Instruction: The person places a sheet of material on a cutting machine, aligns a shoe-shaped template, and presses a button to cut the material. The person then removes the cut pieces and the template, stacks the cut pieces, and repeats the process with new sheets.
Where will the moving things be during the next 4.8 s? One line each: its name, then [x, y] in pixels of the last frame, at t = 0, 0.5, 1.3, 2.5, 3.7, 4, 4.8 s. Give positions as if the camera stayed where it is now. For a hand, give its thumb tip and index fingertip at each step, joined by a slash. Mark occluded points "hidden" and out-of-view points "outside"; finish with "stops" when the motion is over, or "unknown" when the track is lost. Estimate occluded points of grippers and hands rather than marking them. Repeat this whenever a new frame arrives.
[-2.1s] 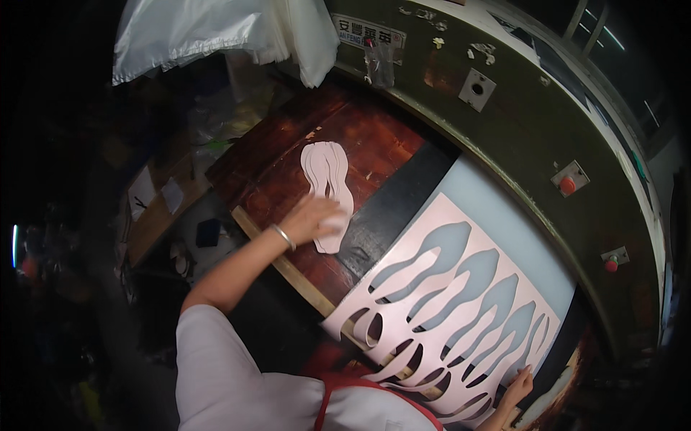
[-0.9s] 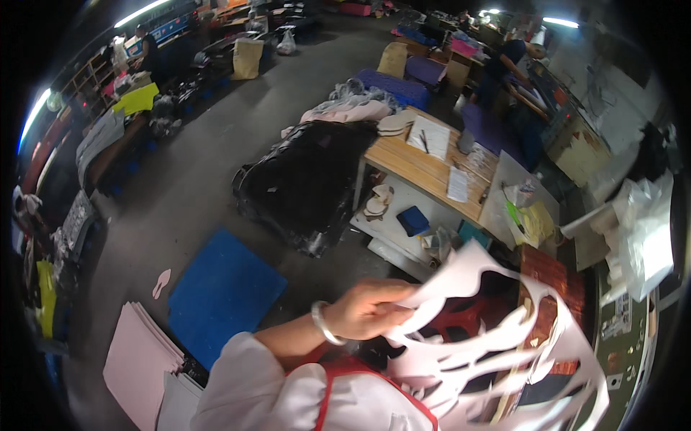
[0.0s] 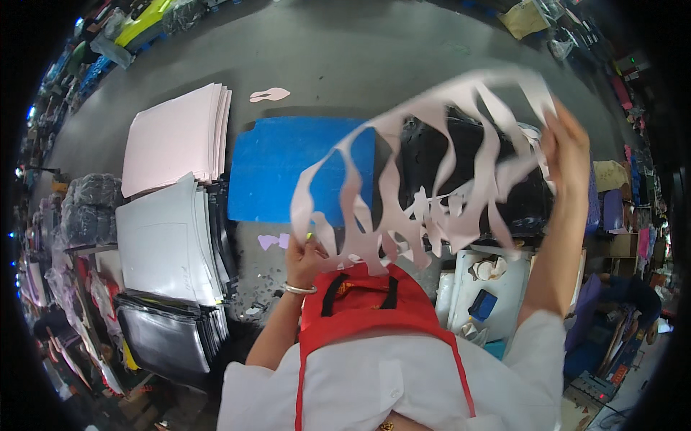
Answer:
pink sheet with rows of shoe-shaped cutouts: [426, 178] [318, 177] [318, 165] stops
partly cut pink sheet: [541, 166] [541, 166] [541, 166] [536, 171] [521, 138] [473, 159] [546, 207]
left hand: [311, 240]/[308, 229] [278, 269]/[281, 270] [375, 204]/[374, 206] [544, 181]/[540, 174] [559, 90]/[553, 94] [540, 98]/[535, 107] [582, 142]/[575, 133]
right hand: [544, 116]/[541, 100] [345, 207]/[348, 195] [518, 237]/[521, 236] [521, 260]/[520, 256] [521, 247]/[521, 255] [512, 205]/[495, 202] [542, 231]/[540, 228]

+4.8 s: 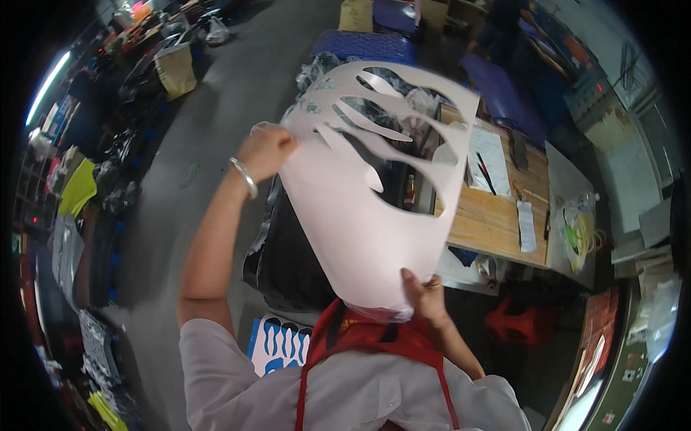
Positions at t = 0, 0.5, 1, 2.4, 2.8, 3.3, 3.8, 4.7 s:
partly cut pink sheet: [378, 194] [340, 229] stops
left hand: [296, 147]/[283, 153] [335, 337]/[332, 333] [427, 320]/[422, 321] outside outside outside outside outside
right hand: [404, 274]/[399, 273] [400, 341]/[403, 336] [463, 384]/[462, 381] [338, 428]/[338, 421] outside/[384, 425] outside outside outside

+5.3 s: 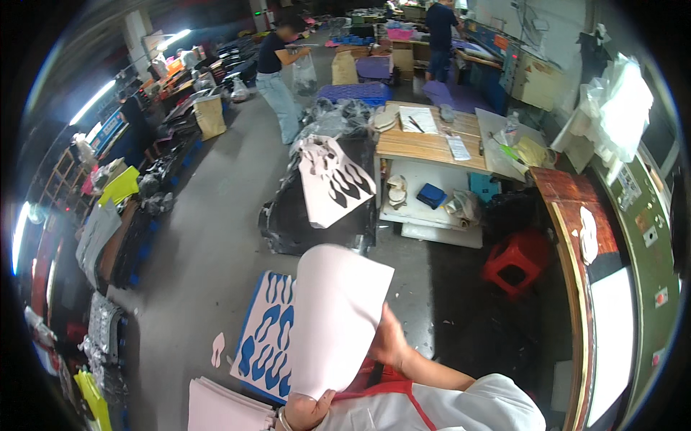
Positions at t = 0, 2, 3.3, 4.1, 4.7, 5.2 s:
full pink sheet: [335, 318] [615, 323] [613, 347] [622, 339] [631, 329] [636, 320]
left hand: [319, 396]/[315, 392] [584, 304]/[580, 303] [570, 291]/[570, 279] [594, 288]/[592, 277] [597, 290]/[594, 284] [593, 294]/[595, 282]

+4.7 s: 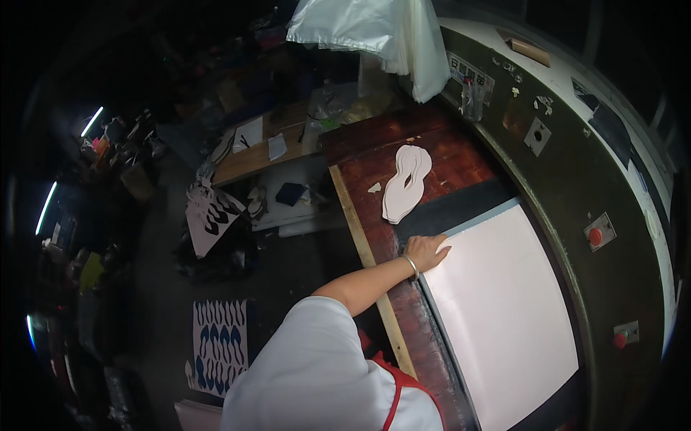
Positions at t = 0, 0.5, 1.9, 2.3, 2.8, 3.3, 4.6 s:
full pink sheet: [502, 312] [500, 312] [524, 321] stops
shoe-shaped cutting die: outside outside [474, 272] [474, 272] [474, 272] [476, 324] hidden
sliding wooden press table with cutting board: [464, 291] [464, 291] [524, 277] [522, 278] [501, 294] [471, 314] [504, 327]
left hand: [447, 248]/[443, 240] [440, 256]/[441, 238] [481, 240]/[483, 237] [485, 235]/[485, 235] [429, 271]/[430, 269] [373, 308]/[376, 305] [476, 237]/[476, 238]
right hand: outside outside [619, 335]/[621, 373] [540, 347]/[549, 353] [506, 292]/[531, 288] [467, 323]/[519, 313] [573, 408]/[581, 424]

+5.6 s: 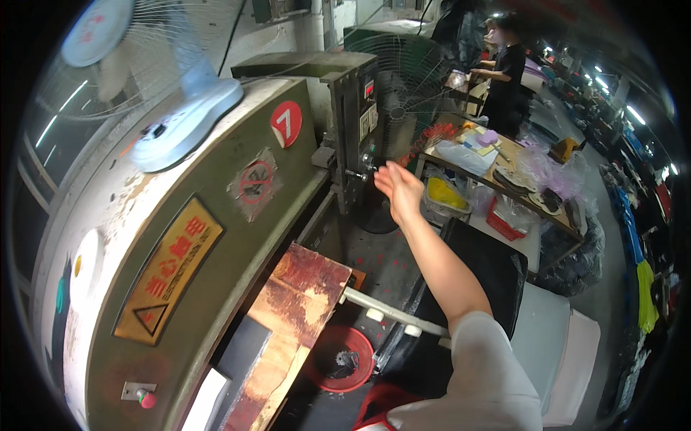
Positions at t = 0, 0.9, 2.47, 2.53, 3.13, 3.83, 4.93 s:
sliding wooden press table with cutting board: [254, 361] [254, 361] outside outside outside outside outside
right hand: [392, 166]/[385, 164] [374, 122]/[374, 123] outside outside outside outside/[228, 416] outside

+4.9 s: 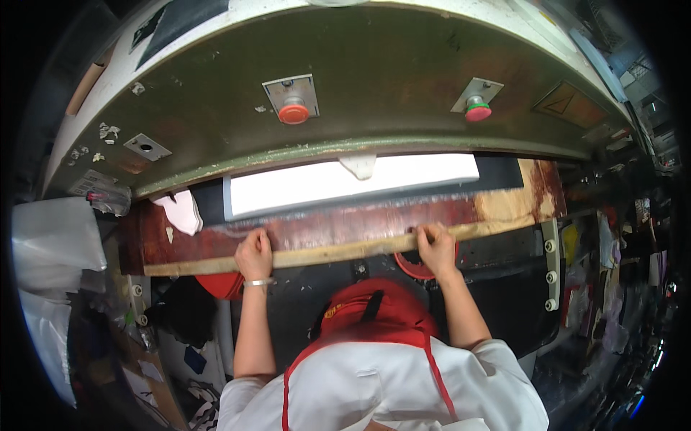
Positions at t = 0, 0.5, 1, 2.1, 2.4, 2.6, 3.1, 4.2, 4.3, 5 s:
shoe-shaped cutting die: [358, 165] [362, 204] [418, 216] [374, 95] [359, 62] [359, 62] [365, 62] hidden hidden [368, 7]
sliding wooden press table with cutting board: [345, 213] [351, 257] [349, 271] [314, 190] [292, 132] [267, 118] [304, 126] [329, 136] [325, 136] [341, 50]
left hand: [263, 234]/[263, 234] [282, 317]/[282, 315] [291, 337]/[291, 333] [264, 203]/[261, 198] [262, 135]/[263, 137] [261, 142]/[261, 142] [258, 215]/[257, 212] [234, 145]/[235, 145] [233, 142]/[235, 142] [210, 74]/[208, 77]
right hand: [419, 231]/[420, 232] [359, 257]/[380, 220] [415, 272]/[443, 241] [438, 188]/[446, 175] [425, 138]/[431, 140] [411, 86]/[422, 72] [388, 136]/[409, 94] [413, 31]/[463, 27] [411, 32]/[460, 27] [333, 58]/[345, 54]

